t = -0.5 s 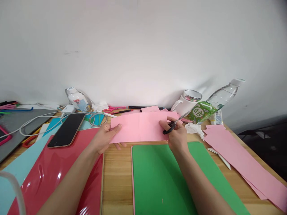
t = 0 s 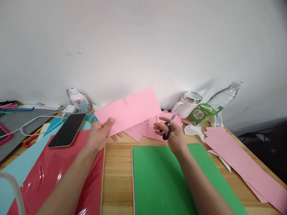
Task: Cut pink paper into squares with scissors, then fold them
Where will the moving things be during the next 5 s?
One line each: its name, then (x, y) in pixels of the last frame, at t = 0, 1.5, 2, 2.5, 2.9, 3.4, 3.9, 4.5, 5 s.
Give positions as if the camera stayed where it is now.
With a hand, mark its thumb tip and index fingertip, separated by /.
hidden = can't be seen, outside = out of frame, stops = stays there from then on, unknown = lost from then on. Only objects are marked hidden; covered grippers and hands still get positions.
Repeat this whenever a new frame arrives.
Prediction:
black-handled scissors: (169, 127) (146, 142) stops
creased pink paper: (129, 112) (137, 117) stops
left hand: (118, 120)/(118, 122) (121, 123)/(122, 126) (120, 123)/(121, 126) (120, 123)/(120, 131) stops
right hand: (159, 123)/(159, 118) (137, 151)/(136, 141) (137, 151)/(137, 141) (137, 149)/(136, 141) (136, 148)/(136, 142) stops

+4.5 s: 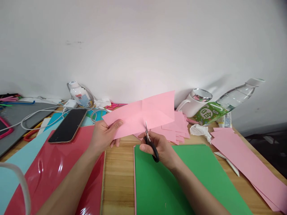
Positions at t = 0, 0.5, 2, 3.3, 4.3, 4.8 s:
creased pink paper: (142, 116) (141, 115) (144, 118) (146, 119) (145, 118) (147, 120)
left hand: (123, 121)/(123, 129) (122, 121)/(122, 130) (127, 123)/(125, 127) (129, 124)/(127, 129) (128, 124)/(126, 131) (129, 126)/(127, 133)
right hand: (139, 147)/(140, 140) (139, 146)/(140, 142) (139, 145)/(145, 142) stops

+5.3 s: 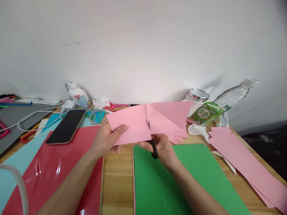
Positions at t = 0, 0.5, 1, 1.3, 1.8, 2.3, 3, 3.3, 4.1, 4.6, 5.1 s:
black-handled scissors: (152, 140) (152, 140) (152, 140) (152, 140) (152, 139) (152, 136) (155, 145) (169, 127) (172, 126) (167, 128) (147, 141)
creased pink paper: (147, 121) (147, 120) (146, 120) (146, 120) (145, 120) (127, 113) (133, 146) (135, 130) (139, 119) (132, 106) (138, 108)
left hand: (129, 127)/(126, 135) (129, 127)/(125, 137) (129, 126)/(124, 138) (128, 126)/(123, 140) (128, 125)/(124, 139) (122, 120)/(127, 124) (114, 117)/(123, 118) (120, 119)/(121, 115) (123, 124)/(123, 124) (116, 116)/(116, 115) (122, 119)/(121, 120)
right hand: (139, 145)/(138, 140) (139, 145)/(140, 142) (139, 146)/(148, 146) (140, 145)/(146, 147) (139, 145)/(144, 144) (143, 141)/(141, 129) (149, 155)/(153, 148) (159, 127)/(156, 122) (161, 126)/(165, 119) (156, 127)/(156, 122) (137, 149)/(139, 138)

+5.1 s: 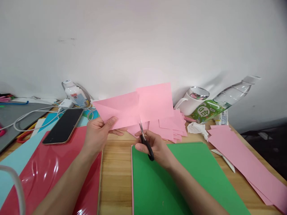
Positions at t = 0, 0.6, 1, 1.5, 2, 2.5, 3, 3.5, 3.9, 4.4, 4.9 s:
right hand: (135, 150)/(137, 137) (136, 146)/(138, 136) (136, 146)/(138, 136) (136, 146)/(138, 136) (136, 145)/(138, 136) (136, 146)/(138, 136) (135, 144)/(138, 137) stops

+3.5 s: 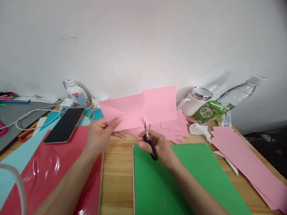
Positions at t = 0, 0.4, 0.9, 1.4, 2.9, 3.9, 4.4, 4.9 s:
creased pink paper: (141, 109) (141, 108) (142, 110) (143, 110) (139, 113) (133, 115) (137, 115) (136, 115)
left hand: (123, 120)/(122, 122) (123, 120)/(121, 121) (124, 121)/(123, 122) (123, 121)/(123, 122) (125, 123)/(125, 125) (127, 124)/(126, 124) stops

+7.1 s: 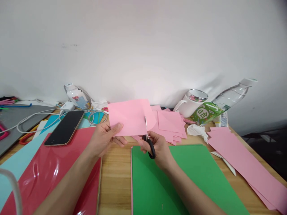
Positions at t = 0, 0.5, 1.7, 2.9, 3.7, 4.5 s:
black-handled scissors: (148, 139) (148, 138) (158, 130) (184, 121) (148, 142) (151, 138)
creased pink paper: (131, 117) (129, 118) hidden (119, 116) (129, 121) (131, 122)
right hand: (137, 143)/(143, 141) (136, 143)/(142, 141) (155, 124)/(149, 125) (172, 120)/(180, 113) (134, 149)/(139, 141) (140, 139)/(145, 137)

